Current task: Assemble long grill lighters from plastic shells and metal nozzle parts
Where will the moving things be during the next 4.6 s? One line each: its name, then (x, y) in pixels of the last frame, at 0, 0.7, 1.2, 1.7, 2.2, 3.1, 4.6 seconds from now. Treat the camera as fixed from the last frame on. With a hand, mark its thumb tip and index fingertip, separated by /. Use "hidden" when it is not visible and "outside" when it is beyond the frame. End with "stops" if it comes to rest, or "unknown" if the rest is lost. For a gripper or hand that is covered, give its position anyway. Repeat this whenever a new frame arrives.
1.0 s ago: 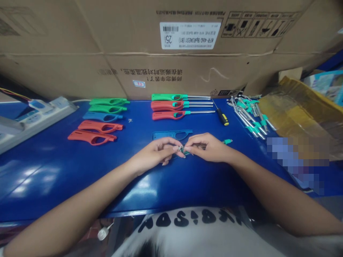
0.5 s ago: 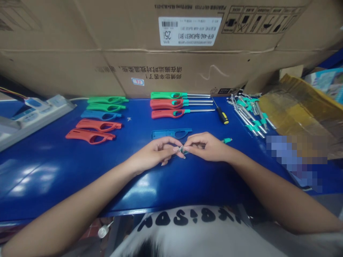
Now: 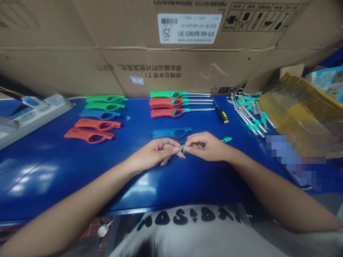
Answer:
left hand: (182, 149)/(182, 148) (183, 149)/(182, 151) (182, 150)/(181, 151) (183, 150)/(182, 152) (182, 151)/(182, 152) (182, 150)/(181, 152) (181, 149)/(180, 155)
right hand: (185, 150)/(186, 154) (185, 149)/(186, 154) (185, 150)/(186, 155) (185, 150)/(187, 155) (185, 150)/(187, 155) (183, 150)/(184, 155) (184, 146)/(181, 145)

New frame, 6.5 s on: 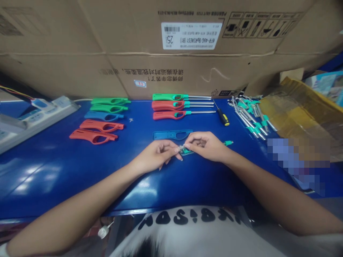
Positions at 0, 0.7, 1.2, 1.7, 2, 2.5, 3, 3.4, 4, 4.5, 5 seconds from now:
blue lighter shell cover: (172, 135) (172, 135) (172, 135) (172, 135) (172, 135) (172, 135) (172, 135) (172, 135) (172, 135) (176, 136) (179, 132)
blue lighter body with green trigger: (183, 151) (183, 151) (181, 151) (181, 151) (180, 152) (176, 152) (177, 152) (178, 151) (181, 148) stops
left hand: (182, 148)/(181, 157) (182, 148)/(181, 156) (177, 151)/(180, 150) (174, 154)/(172, 155) (173, 156)/(173, 155) (170, 158)/(172, 158) (169, 157)/(171, 157) (170, 156)/(172, 154) (176, 158)/(183, 153) (175, 153)/(185, 151) (170, 140)/(177, 128)
right hand: (185, 146)/(186, 148) (184, 146)/(182, 146) (185, 139)/(183, 144) (186, 139)/(184, 143) (186, 139)/(183, 144) (189, 167)/(176, 155) (190, 153)/(182, 150) (190, 152)/(186, 153) (193, 149)/(188, 151) (195, 137)/(190, 135) (194, 132)/(196, 132)

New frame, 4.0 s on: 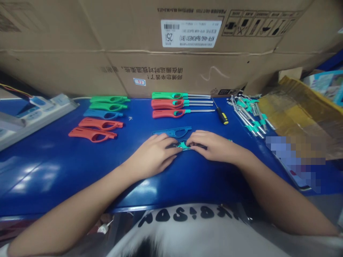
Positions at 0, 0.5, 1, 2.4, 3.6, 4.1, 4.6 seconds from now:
blue lighter shell cover: (173, 132) (176, 134) (178, 130) (178, 145) (177, 141) (174, 147) (176, 141)
metal nozzle tube with green collar: hidden hidden hidden (227, 143) (231, 140) (227, 139) (232, 133)
left hand: (176, 156)/(183, 151) (174, 151)/(184, 149) (169, 138)/(176, 126) (170, 152)/(174, 145) (177, 151)/(178, 135) (177, 155)/(174, 149) (173, 150)/(173, 140)
right hand: (192, 147)/(187, 149) (194, 135)/(189, 133) (193, 130)/(196, 130) (184, 151)/(182, 141) (190, 137)/(194, 143) (184, 148)/(183, 148) (192, 141)/(189, 139)

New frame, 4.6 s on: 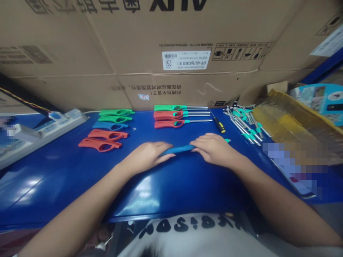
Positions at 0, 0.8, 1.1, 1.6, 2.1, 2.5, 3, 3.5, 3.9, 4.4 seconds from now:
blue lighter shell cover: (176, 149) (174, 142) (178, 150) (175, 144) (174, 150) (175, 148) (178, 149) (178, 148) (178, 145) (176, 150)
blue lighter body with green trigger: (177, 151) (175, 144) (179, 153) (176, 146) (175, 152) (175, 150) (179, 153) (179, 151) (179, 149) (176, 154)
metal nozzle tube with green collar: (226, 141) (204, 137) (201, 149) (197, 142) (223, 141) (222, 140) (200, 146) (199, 144) (199, 141) (210, 146)
left hand: (174, 157)/(174, 149) (168, 149)/(171, 140) (169, 151)/(176, 143) (171, 152)/(174, 143) (173, 156)/(174, 151) (173, 155)/(174, 148) (174, 155)/(177, 145) (169, 154)/(172, 147) (168, 154)/(171, 146) (168, 156)/(174, 145)
right hand: (192, 149)/(189, 148) (207, 139)/(204, 136) (195, 152)/(185, 140) (195, 145)/(193, 144) (194, 148)/(190, 148) (193, 147)/(189, 146) (196, 148)/(198, 147) (198, 144)/(202, 146) (198, 144)/(198, 144) (217, 126)/(221, 117)

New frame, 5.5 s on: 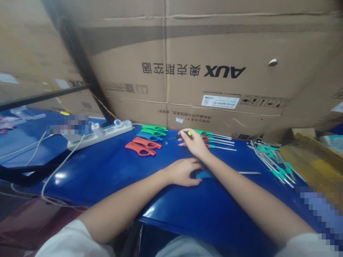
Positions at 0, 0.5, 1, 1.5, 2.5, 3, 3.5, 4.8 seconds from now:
blue lighter shell cover: (202, 174) (201, 174) (201, 174) (203, 174) (221, 174) (222, 174) (225, 173) (225, 173)
blue lighter body with green trigger: (202, 177) (201, 177) (201, 177) (203, 177) (221, 178) (223, 176) (225, 175) (225, 175)
metal nozzle tube with green collar: (247, 173) (244, 171) (244, 170) (248, 174) (271, 171) stops
black and yellow screwdriver: (186, 134) (182, 136) (183, 135) (187, 134) (231, 154) (230, 155) (236, 155) (244, 156)
small silver screw: hidden hidden hidden hidden (207, 159) (207, 164) (212, 164) (216, 177)
left hand: (201, 182)/(207, 170) (202, 183)/(208, 171) (202, 183)/(208, 171) (200, 182)/(207, 171) (211, 186)/(211, 172) (209, 169)/(208, 168) (207, 167)/(207, 169) (216, 181)/(212, 181)
right hand: (180, 132)/(180, 133) (175, 136)/(175, 136) (176, 135)/(176, 135) (189, 129)/(187, 131) (239, 144)/(236, 149) (237, 145)/(233, 151) (244, 142)/(240, 149) (242, 152)/(247, 142)

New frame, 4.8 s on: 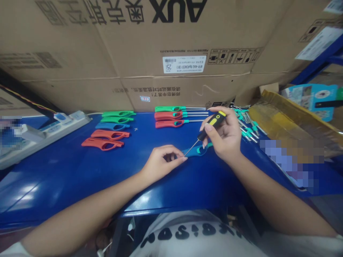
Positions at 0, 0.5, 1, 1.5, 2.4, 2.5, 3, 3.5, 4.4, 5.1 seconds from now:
blue lighter shell cover: (191, 152) (191, 152) (191, 152) (190, 155) (188, 159) stops
blue lighter body with green trigger: (191, 155) (191, 155) (191, 155) (191, 158) (189, 162) stops
metal nozzle tube with green collar: (233, 139) (233, 139) (233, 139) (234, 142) (235, 148) stops
black and yellow screwdriver: (208, 128) (204, 134) (197, 139) (207, 130) (201, 138) (201, 138) (198, 139) (199, 140) (197, 142) (195, 143)
left hand: (187, 159)/(184, 159) (188, 163)/(183, 166) (189, 166)/(188, 166) (184, 163)/(188, 152) (186, 167)/(189, 156) stops
right hand: (205, 126)/(211, 112) (191, 143)/(206, 119) (190, 149)/(194, 122) (199, 134)/(209, 110) (192, 143)/(201, 121) (192, 143)/(200, 122) (190, 146)/(198, 125) (190, 147)/(199, 126) (189, 149)/(195, 128) (189, 150)/(193, 129)

